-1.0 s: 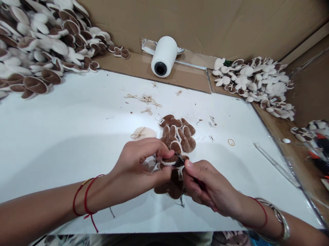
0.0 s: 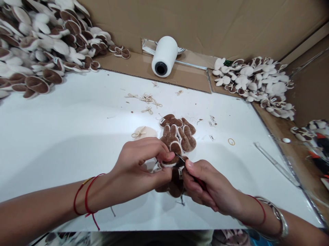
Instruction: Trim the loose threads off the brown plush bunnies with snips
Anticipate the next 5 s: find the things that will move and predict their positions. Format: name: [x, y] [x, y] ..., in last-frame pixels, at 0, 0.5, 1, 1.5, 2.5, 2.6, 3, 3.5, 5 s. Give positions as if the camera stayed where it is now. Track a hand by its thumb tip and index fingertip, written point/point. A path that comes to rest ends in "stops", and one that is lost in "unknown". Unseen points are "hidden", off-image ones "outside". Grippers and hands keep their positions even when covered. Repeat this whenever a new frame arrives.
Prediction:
brown and white plush bunny: [172, 163] [170, 155] [174, 158] [178, 157] [182, 168] [182, 169] [182, 162] [186, 158] [191, 149]
red-handled thread snips: [192, 171] [193, 168] [206, 153] [204, 154] [203, 157] [203, 158] [206, 154] [208, 147] [210, 141]
left hand: [170, 161]/[167, 169] [170, 157]/[162, 166] [167, 161]/[170, 156] [183, 168]/[173, 162] [173, 158]/[179, 155] [174, 157]/[175, 161] [169, 146]/[167, 157] [169, 145]/[165, 155] [185, 221]/[201, 189]
right hand: [185, 158]/[198, 194] [185, 155]/[200, 190] [204, 143]/[204, 171] [179, 167]/[189, 167] [179, 170]/[192, 172] [179, 173]/[193, 175] [184, 163]/[195, 171] [190, 152]/[194, 162] [195, 144]/[202, 159]

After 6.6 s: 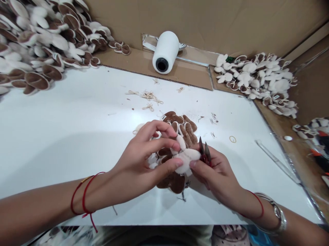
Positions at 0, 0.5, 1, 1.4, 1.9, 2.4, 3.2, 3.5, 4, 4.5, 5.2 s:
brown and white plush bunny: [185, 158] [179, 162] [178, 159] [179, 153] [181, 146] [182, 147] [175, 171] [178, 174] [184, 177] [175, 171] [167, 185]
red-handled thread snips: [205, 154] [196, 165] [195, 160] [197, 151] [204, 144] [202, 142] [199, 158] [203, 155] [208, 153] [206, 166] [184, 176]
left hand: [177, 159]/[179, 153] [172, 161]/[173, 167] [170, 156]/[167, 168] [173, 152]/[164, 165] [177, 158]/[174, 147] [163, 148]/[170, 160] [171, 152]/[170, 162] [160, 158]/[172, 167] [162, 161]/[172, 174] [180, 148]/[170, 158] [163, 158]/[169, 167]
right hand: [187, 161]/[187, 163] [180, 170]/[180, 173] [179, 164]/[186, 172] [181, 154]/[186, 163] [188, 145]/[203, 164] [190, 146]/[209, 169] [177, 164]/[180, 172] [182, 160]/[192, 172] [186, 159]/[195, 171] [180, 167]/[194, 181] [178, 182]/[190, 205]

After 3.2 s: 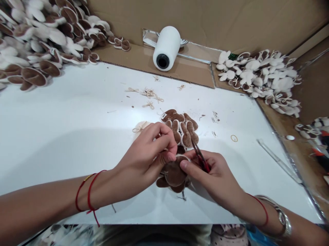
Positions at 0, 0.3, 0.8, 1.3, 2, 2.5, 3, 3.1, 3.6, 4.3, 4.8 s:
brown and white plush bunny: [176, 171] [180, 173] [185, 176] [176, 170] [168, 184] [167, 189] stops
red-handled thread snips: [200, 157] [205, 154] [210, 152] [208, 165] [185, 176] [183, 179] [181, 179] [181, 179] [182, 177] [181, 179] [180, 181]
left hand: [172, 151]/[171, 161] [160, 157]/[173, 166] [163, 160]/[173, 174] [182, 147]/[172, 157] [164, 157]/[170, 166] [167, 164]/[171, 173] [165, 161]/[169, 172] [166, 161]/[170, 173] [170, 162]/[172, 171] [167, 162]/[171, 171] [167, 164]/[169, 174]
right hand: [179, 163]/[181, 171] [184, 159]/[194, 171] [188, 159]/[197, 170] [182, 166]/[195, 181] [179, 182]/[191, 205] [175, 182]/[198, 202] [174, 185]/[199, 201] [173, 184]/[198, 202] [175, 180]/[199, 201] [173, 185]/[198, 199] [171, 187]/[194, 203]

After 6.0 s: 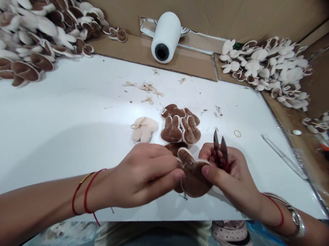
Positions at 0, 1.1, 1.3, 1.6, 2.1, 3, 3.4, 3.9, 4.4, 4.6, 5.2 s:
brown and white plush bunny: [193, 175] [187, 183] [188, 184] [190, 179] [186, 180] [185, 188] [186, 186] [182, 191] [185, 174] [178, 170] [171, 165]
red-handled thread snips: [221, 153] [213, 157] [214, 156] [211, 152] [206, 162] [206, 164] [204, 161] [196, 170] [215, 152] [216, 153] [191, 163]
left hand: [177, 171]/[164, 188] [182, 167]/[183, 170] [180, 167]/[183, 170] [178, 165]/[183, 169] [179, 169]/[181, 171] [177, 168]/[176, 177] [178, 171]/[178, 175] [177, 173]/[169, 185] [187, 177]/[184, 165] [182, 168]/[182, 166] [173, 158]/[170, 160]
right hand: [200, 169]/[210, 174] [185, 175]/[190, 175] [186, 175]/[191, 177] [186, 168]/[193, 171] [180, 171]/[188, 177] [180, 176]/[190, 182] [179, 175]/[187, 178] [176, 183]/[184, 186] [185, 163]/[191, 167] [183, 162]/[189, 168] [182, 172]/[193, 180]

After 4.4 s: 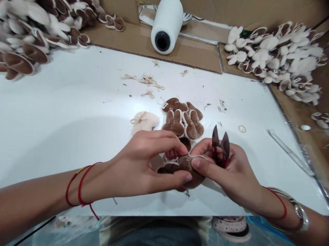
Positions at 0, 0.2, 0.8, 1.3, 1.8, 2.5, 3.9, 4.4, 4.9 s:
brown and white plush bunny: [187, 171] [180, 167] [172, 161] [171, 161] [171, 161] [171, 161] [174, 145] [189, 149] [198, 158]
red-handled thread snips: [220, 148] [220, 149] [193, 159] [193, 160] [194, 161] [193, 161] [207, 144] [217, 150] [217, 139]
left hand: [188, 174]/[186, 162] [184, 165]/[183, 163] [174, 155]/[171, 156] [176, 156]/[172, 160] [176, 161]/[172, 165] [177, 164]/[175, 164] [172, 148]/[168, 152] [178, 132]/[184, 127] [184, 157]/[194, 151]
right hand: [187, 160]/[193, 164] [185, 159]/[191, 165] [184, 169]/[195, 178] [184, 168]/[193, 177] [183, 170]/[192, 178] [184, 172]/[190, 180] [195, 148]/[215, 166] [192, 154]/[208, 167] [198, 146]/[202, 168]

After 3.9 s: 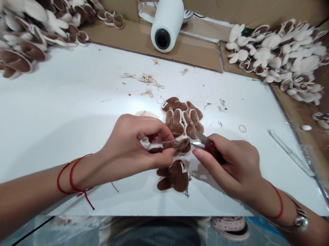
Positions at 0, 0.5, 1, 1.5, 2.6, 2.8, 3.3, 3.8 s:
brown and white plush bunny: [174, 146] [189, 149] [197, 159] [187, 149] [197, 144] [203, 143] [209, 152] [201, 143]
red-handled thread snips: [207, 144] [217, 151] [217, 140] [218, 143] [230, 144] [243, 144] [264, 160] [246, 145]
left hand: [172, 148]/[168, 152] [178, 132]/[184, 127] [184, 157]/[194, 152] [188, 157]/[184, 139] [168, 128]/[157, 149] [171, 128]/[166, 143] [188, 151]/[191, 163] [159, 106]/[154, 128]
right hand: [195, 148]/[215, 167] [192, 154]/[208, 168] [197, 146]/[202, 169] [188, 151]/[202, 162] [202, 147]/[196, 147] [206, 143]/[203, 145] [212, 149]/[208, 159] [210, 148]/[201, 141]

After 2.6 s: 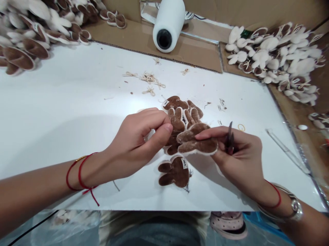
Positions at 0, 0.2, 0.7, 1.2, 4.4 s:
brown and white plush bunny: [197, 140] [203, 139] [210, 147] [202, 139] hidden
red-handled thread snips: [230, 140] [242, 140] [261, 154] [244, 141] [250, 66]
left hand: [170, 124]/[160, 144] [174, 125]/[169, 139] [190, 145]/[192, 157] [162, 103]/[157, 124] [160, 114]/[168, 117]
right hand: [202, 143]/[197, 143] [207, 139]/[204, 141] [212, 145]/[209, 154] [210, 145]/[202, 137] [245, 71]/[250, 66]

